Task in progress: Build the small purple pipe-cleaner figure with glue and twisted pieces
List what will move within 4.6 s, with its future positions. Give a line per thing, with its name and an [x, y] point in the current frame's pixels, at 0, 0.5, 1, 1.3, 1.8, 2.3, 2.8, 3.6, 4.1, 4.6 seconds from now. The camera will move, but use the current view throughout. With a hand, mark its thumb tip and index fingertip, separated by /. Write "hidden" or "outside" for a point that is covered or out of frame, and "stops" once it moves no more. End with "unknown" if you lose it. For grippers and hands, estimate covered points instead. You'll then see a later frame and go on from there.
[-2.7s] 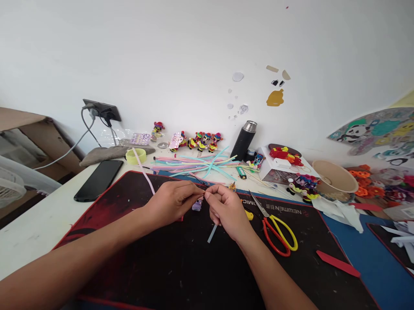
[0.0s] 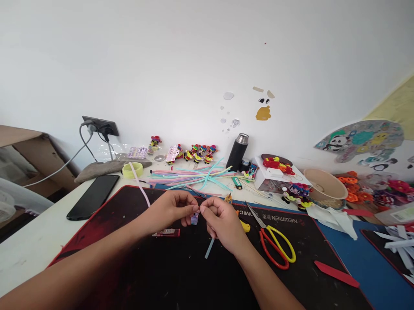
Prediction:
left hand: [204, 209]/[197, 213] [203, 203]/[196, 211] [205, 205]/[197, 213] [205, 203]/[196, 210] [204, 206]/[197, 210] [203, 200]/[196, 208] [202, 209]/[200, 205] [207, 208]/[198, 214] stops

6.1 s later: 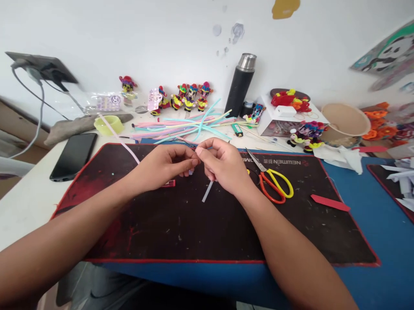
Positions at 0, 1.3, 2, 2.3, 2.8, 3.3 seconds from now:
small red pipe-cleaner piece: hidden [162, 163] [168, 155] [185, 154] [191, 160] [191, 157]
tiny dark craft piece: [196, 152] [207, 145] [199, 152] [192, 156] stops
left hand: [200, 162]/[196, 169] [159, 158]/[158, 159] [165, 156]/[165, 161] [182, 156]/[180, 163] [189, 159]/[191, 163] [187, 156]/[188, 160]
right hand: [195, 148]/[200, 153] [209, 133]/[210, 149] [198, 143]/[201, 157] [191, 152]/[194, 156] [193, 155]/[194, 162] [195, 153]/[196, 163]

